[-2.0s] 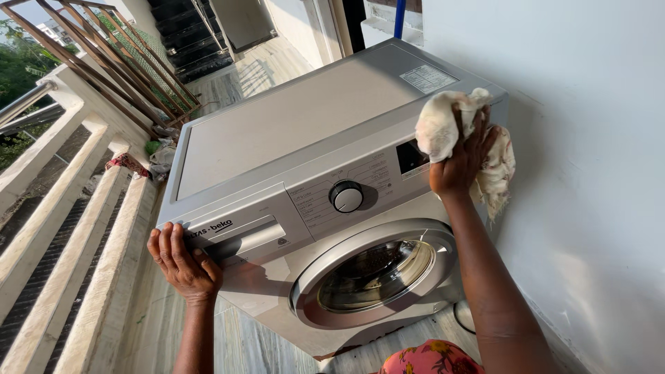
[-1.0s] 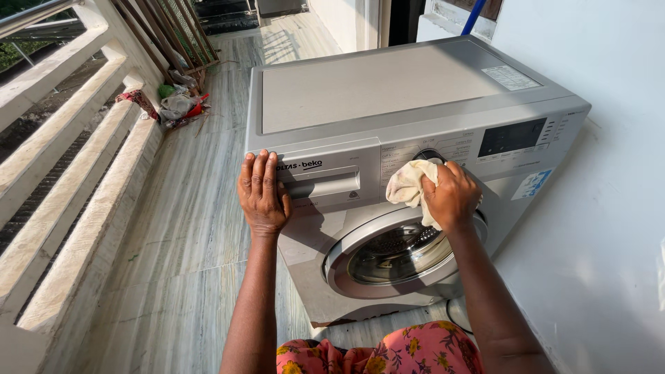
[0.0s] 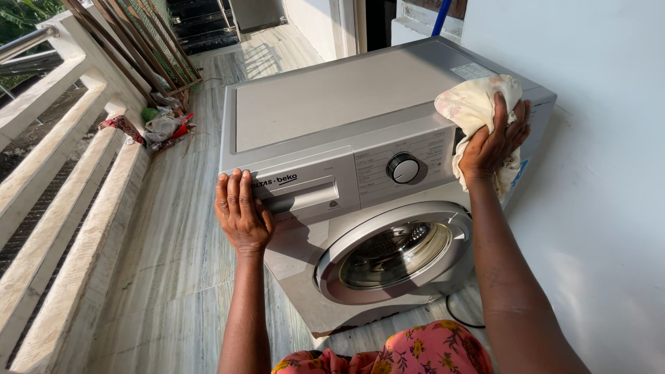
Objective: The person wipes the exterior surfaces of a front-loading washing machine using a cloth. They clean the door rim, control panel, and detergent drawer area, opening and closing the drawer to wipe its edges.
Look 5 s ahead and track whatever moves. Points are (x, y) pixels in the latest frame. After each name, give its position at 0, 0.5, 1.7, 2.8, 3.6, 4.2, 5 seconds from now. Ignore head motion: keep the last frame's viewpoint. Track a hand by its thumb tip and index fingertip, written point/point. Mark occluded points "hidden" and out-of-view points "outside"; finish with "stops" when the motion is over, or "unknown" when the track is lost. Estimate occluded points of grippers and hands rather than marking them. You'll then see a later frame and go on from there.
cream cleaning cloth: (478, 119) (453, 117) (543, 157) (354, 205) (367, 249) (468, 282) (316, 227)
grey detergent drawer: (301, 193) (301, 193) (301, 193) (301, 193) (301, 193) (305, 218) (281, 261)
left hand: (252, 200)/(243, 172) (246, 195)/(237, 169) (254, 200)/(240, 176) (255, 208)/(242, 176) (267, 222)/(242, 197) (303, 207)/(306, 208) (295, 247)/(294, 230)
right hand: (484, 124)/(492, 103) (417, 101)/(428, 100) (514, 148)/(520, 139) (314, 202)/(331, 173) (360, 266)/(350, 264) (487, 274)/(475, 260) (336, 227)/(321, 214)

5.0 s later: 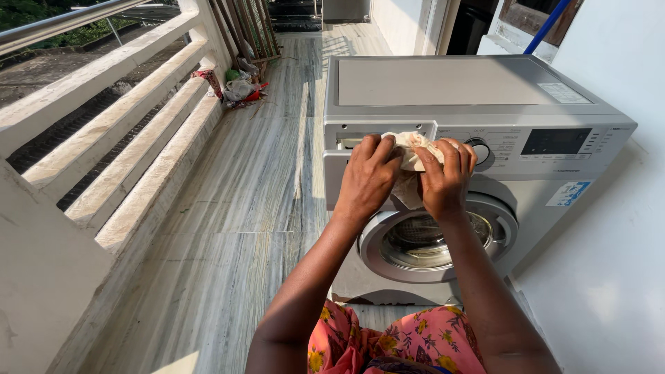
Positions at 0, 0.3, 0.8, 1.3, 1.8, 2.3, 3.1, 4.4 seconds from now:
cream cleaning cloth: (409, 158) (356, 162) (411, 163) (385, 157) (382, 162) (420, 160) (406, 178) (394, 179)
grey detergent drawer: (374, 177) (398, 170) (390, 169) (384, 163) (398, 162) (392, 163) (393, 157) (396, 137)
left hand: (390, 168)/(394, 154) (307, 165)/(306, 140) (422, 164)/(417, 131) (380, 159)/(376, 129) (374, 167)/(370, 138) (431, 167)/(431, 137) (403, 199)/(404, 172) (395, 197)/(391, 173)
right hand: (421, 165)/(416, 149) (334, 167)/(329, 141) (434, 156)/(430, 137) (395, 155)/(389, 134) (389, 163)/(384, 141) (440, 164)/(441, 143) (418, 181)/(413, 163) (402, 185)/(395, 168)

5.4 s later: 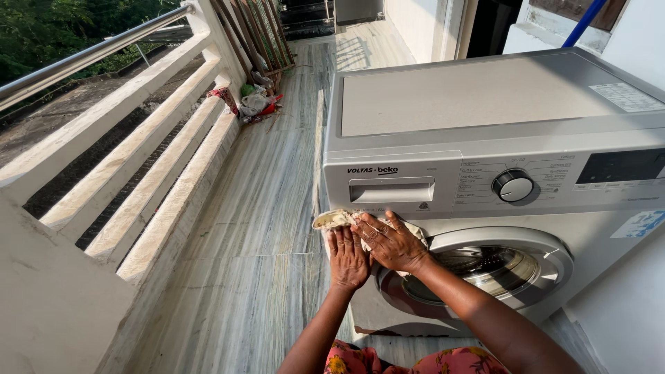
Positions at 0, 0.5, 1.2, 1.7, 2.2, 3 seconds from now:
cream cleaning cloth: (366, 226) (420, 182) (399, 224) (431, 194) (405, 215) (382, 235)
left hand: (374, 249)/(351, 223) (415, 195)/(414, 164) (406, 242)/(380, 211) (422, 207)/(421, 178) (408, 226)/(399, 198) (382, 244)/(353, 223)
right hand: (367, 243)/(355, 223) (432, 183)/(426, 154) (398, 234)/(385, 209) (445, 188)/(440, 163) (420, 211)/(412, 186) (373, 235)/(352, 226)

